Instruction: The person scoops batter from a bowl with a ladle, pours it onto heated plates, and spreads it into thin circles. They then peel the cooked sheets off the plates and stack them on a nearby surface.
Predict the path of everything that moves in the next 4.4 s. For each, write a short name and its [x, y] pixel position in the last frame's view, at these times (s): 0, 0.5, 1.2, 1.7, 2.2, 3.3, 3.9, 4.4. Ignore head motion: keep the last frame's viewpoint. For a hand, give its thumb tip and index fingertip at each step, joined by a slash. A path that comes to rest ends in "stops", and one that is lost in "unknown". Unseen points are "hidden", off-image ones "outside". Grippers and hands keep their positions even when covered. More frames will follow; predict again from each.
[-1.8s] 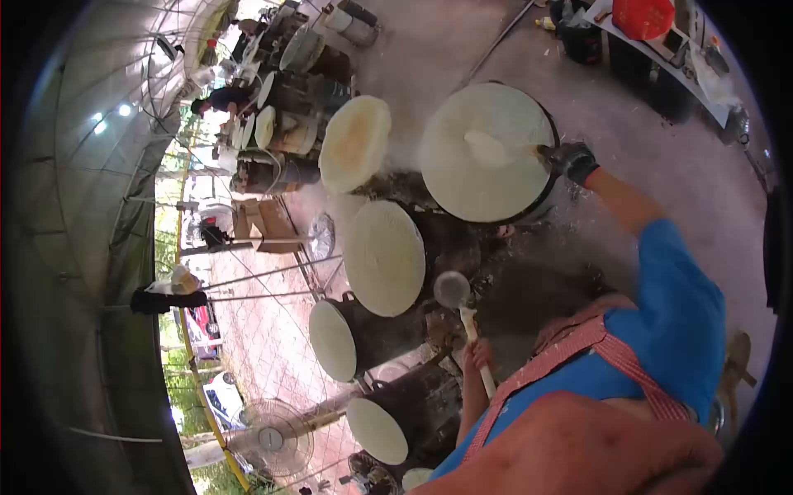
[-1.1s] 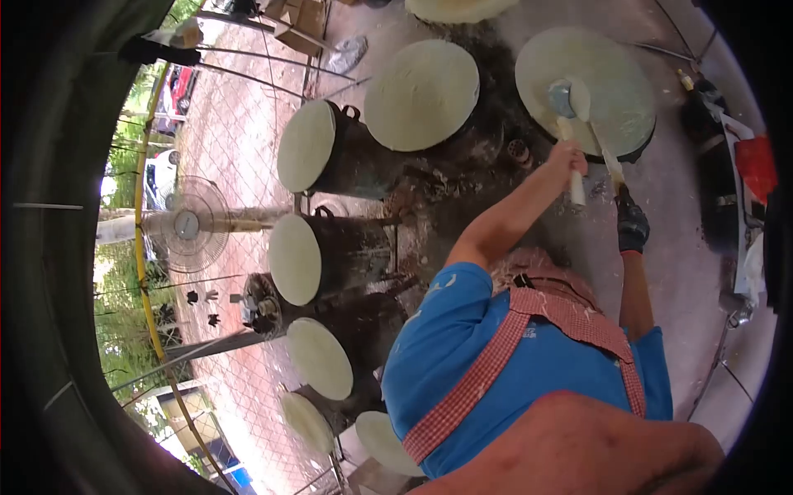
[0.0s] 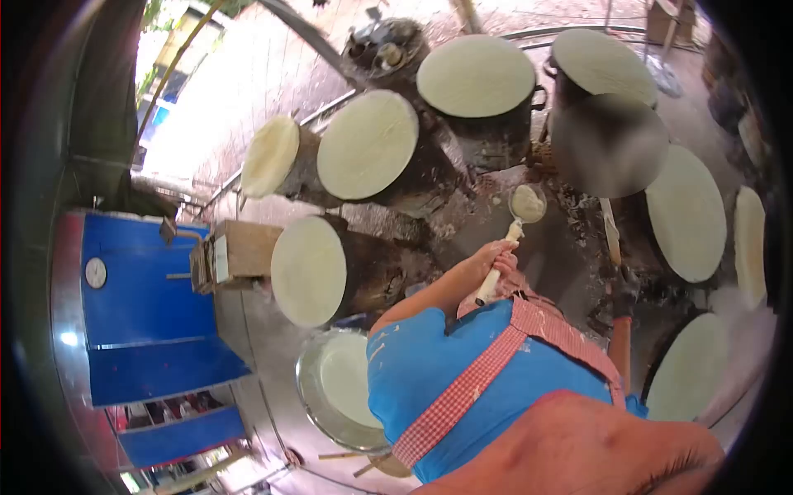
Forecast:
metal ladle with pale handle: [514, 233] [431, 236] [434, 262] [409, 291] [403, 263] [364, 269] [371, 272] [353, 341]
long wooden spreading spatula: [611, 229] [454, 118] [392, 192] [377, 211] [293, 155] hidden hidden [295, 235]
thin round pale pancake sheet: [368, 145] [368, 145] [368, 145] [355, 145] [337, 131] [245, 141] [269, 159] [271, 157]
left hand: [516, 243]/[510, 248] [436, 246]/[435, 255] [441, 274]/[443, 273] [418, 300]/[422, 313] [414, 271]/[419, 274] [376, 273]/[383, 275] [380, 276]/[381, 271] [371, 341]/[366, 332]
right hand: [616, 266]/[616, 262] [501, 140]/[504, 134] [440, 151]/[429, 146] [399, 154]/[389, 152] [319, 114]/[316, 109] [229, 96]/[229, 96] [288, 129]/[295, 129] [304, 205]/[301, 204]

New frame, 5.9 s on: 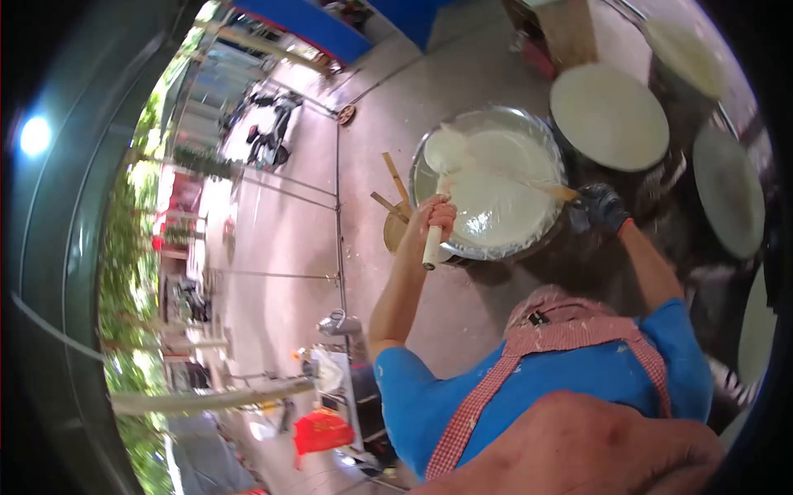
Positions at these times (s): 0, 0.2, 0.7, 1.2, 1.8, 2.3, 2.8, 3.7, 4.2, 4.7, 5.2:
metal ladle with pale handle: [444, 188] [472, 165] [693, 229] [732, 172] [706, 155] [666, 173] [678, 183] [627, 236] [620, 249] [602, 234] [607, 222]
long wooden spreading spatula: [520, 181] [552, 164] [708, 292] [759, 237] [749, 193] [753, 218] [733, 190] [732, 190] [732, 194] [736, 288] [721, 255]
left hand: [440, 191]/[434, 204] [474, 190]/[469, 209] [683, 227]/[685, 234] [729, 182]/[732, 164] [700, 172]/[703, 150] [655, 193]/[660, 170] [671, 209]/[673, 180] [630, 265]/[622, 244] [626, 275]/[617, 253] [601, 260]/[599, 238] [586, 247]/[588, 254]
right hand: [576, 198]/[577, 192] [618, 212]/[614, 213] [703, 366]/[705, 366] [749, 283]/[752, 276] [750, 224]/[749, 229] [746, 239]/[745, 235] [741, 237]/[741, 232] [754, 223]/[750, 216] [755, 219]/[750, 214] [746, 342]/[746, 338] [702, 293]/[704, 290]

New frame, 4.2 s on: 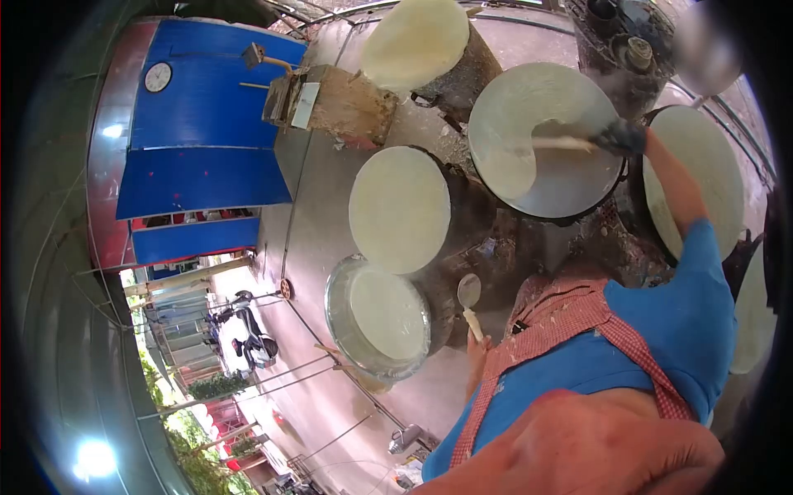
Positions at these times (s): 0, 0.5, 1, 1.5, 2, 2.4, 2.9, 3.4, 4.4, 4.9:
metal ladle with pale handle: [472, 322] [450, 324] [424, 347] [427, 352] [473, 323] [481, 317] [449, 317] [451, 296] [498, 280] [585, 375]
long wooden spreading spatula: [549, 144] [629, 215] [568, 242] [598, 210] [571, 207] [608, 121] [574, 180] [572, 159] [558, 247] [650, 412]
left hand: [489, 337]/[473, 324] [461, 344]/[452, 327] [423, 371]/[428, 374] [428, 375]/[431, 383] [464, 345]/[462, 355] [476, 344]/[472, 355] [446, 336]/[442, 344] [449, 306]/[445, 316] [497, 279]/[488, 293] [572, 375]/[560, 380]
right hand: [596, 131]/[588, 129] [682, 253]/[682, 244] [573, 290]/[577, 280] [593, 251]/[596, 242] [593, 237]/[595, 225] [620, 151]/[622, 145] [588, 219]/[588, 214] [613, 195]/[615, 186] [581, 320]/[590, 305] [600, 443]/[609, 438]

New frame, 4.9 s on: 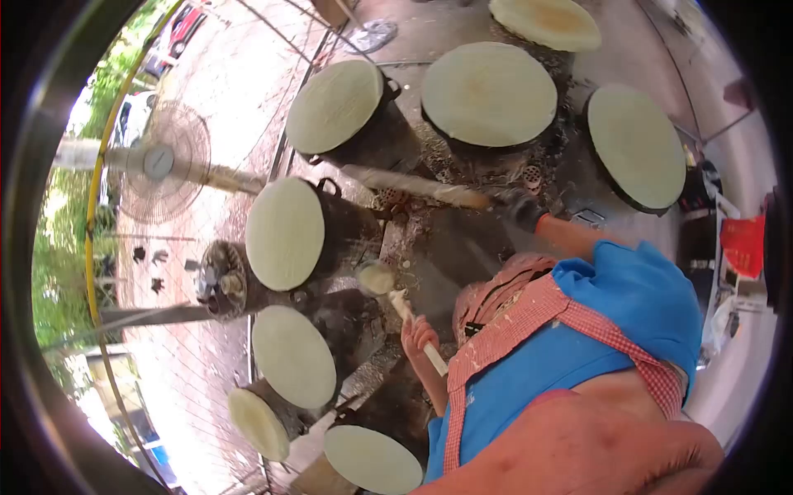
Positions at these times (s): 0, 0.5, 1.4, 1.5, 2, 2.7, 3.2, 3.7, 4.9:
metal ladle with pale handle: [400, 306] [456, 157] [451, 115] [441, 127] [429, 176] [417, 204] [357, 206] [361, 201] [355, 184]
long wooden spreading spatula: [421, 187] [553, 125] [499, 125] [494, 127] [512, 102] [472, 167] [432, 114] [365, 131] outside
thin round pale pancake sheet: [335, 106] [335, 106] [335, 106] [335, 106] [335, 106] [335, 106] [335, 106] [335, 106] [341, 31]
left hand: [406, 319]/[412, 331] [459, 163]/[456, 172] [459, 117]/[455, 125] [445, 130]/[443, 140] [428, 192]/[435, 195] [420, 217]/[425, 220] [359, 210]/[361, 222] [363, 208]/[365, 215] [358, 193]/[356, 198]
right hand: [493, 210]/[488, 200] [582, 181]/[580, 177] [534, 158]/[531, 154] [537, 166]/[532, 162] [551, 135]/[546, 127] [548, 175]/[545, 169] [481, 136]/[485, 137] [417, 125]/[417, 115] outside

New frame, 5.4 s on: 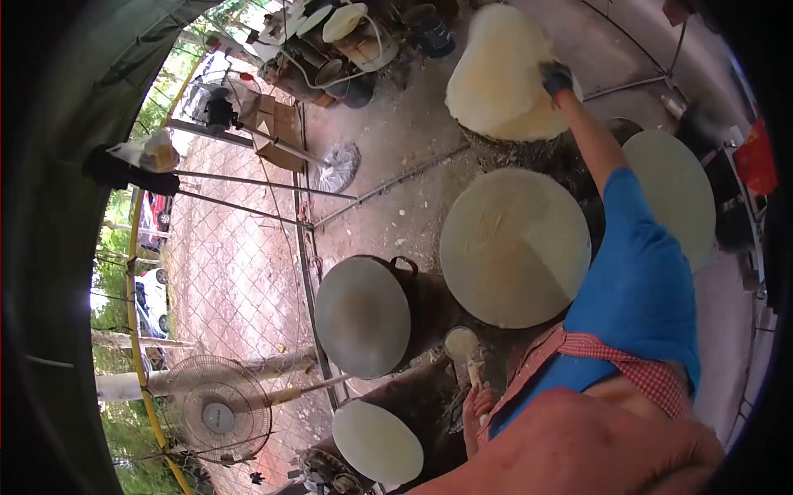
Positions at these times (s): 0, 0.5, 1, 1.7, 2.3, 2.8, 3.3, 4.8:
metal ladle with pale handle: [475, 371] [477, 377] [488, 455] outside [642, 475] hidden hidden [340, 328]
long wooden spreading spatula: [326, 253] [363, 328] [400, 392] [489, 468] outside outside hidden [384, 295]
thin round pale pancake sheet: [506, 74] [505, 104] stops
left hand: [474, 387]/[477, 397] [478, 387]/[486, 395] [495, 458]/[496, 457] [565, 493]/[558, 494] [641, 473]/[643, 471] unknown
right hand: [535, 68]/[538, 66] [562, 112]/[562, 106] [438, 370]/[426, 364] [484, 430]/[487, 430] outside outside outside [420, 304]/[420, 299]

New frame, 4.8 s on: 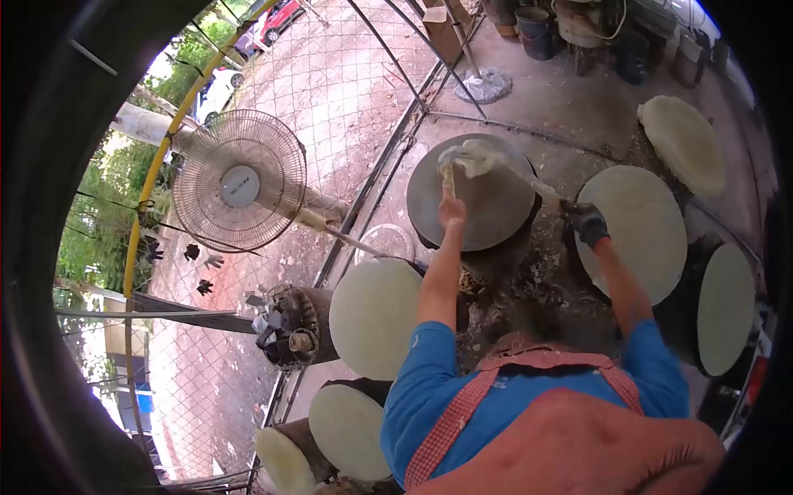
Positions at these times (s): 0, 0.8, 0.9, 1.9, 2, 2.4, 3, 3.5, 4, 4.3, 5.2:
metal ladle with pale handle: [449, 183] [408, 261] [408, 260] [410, 281] [410, 287] [412, 282] [419, 318] [409, 344] [402, 371] [403, 373] [437, 334]
long wooden spreading spatula: [530, 181] [464, 192] [466, 189] [467, 187] [475, 196] [480, 200] [473, 196] [548, 227] [494, 259] [461, 257] [528, 213]
left hand: [457, 200]/[445, 179] [417, 287]/[405, 262] [415, 288]/[404, 263] [426, 306]/[406, 287] [427, 309]/[406, 292] [420, 313]/[422, 302] [426, 340]/[438, 346] [408, 370]/[415, 379] [402, 399]/[406, 380] [401, 404]/[408, 384] [429, 361]/[432, 374]
right hand: [557, 212]/[556, 210] [493, 206]/[498, 201] [496, 204]/[500, 200] [516, 188]/[513, 176] [520, 191]/[516, 180] [518, 183]/[511, 175] [509, 174]/[504, 169] [594, 252]/[587, 247] [515, 298]/[518, 291] [498, 291]/[502, 286] [536, 256]/[546, 239]

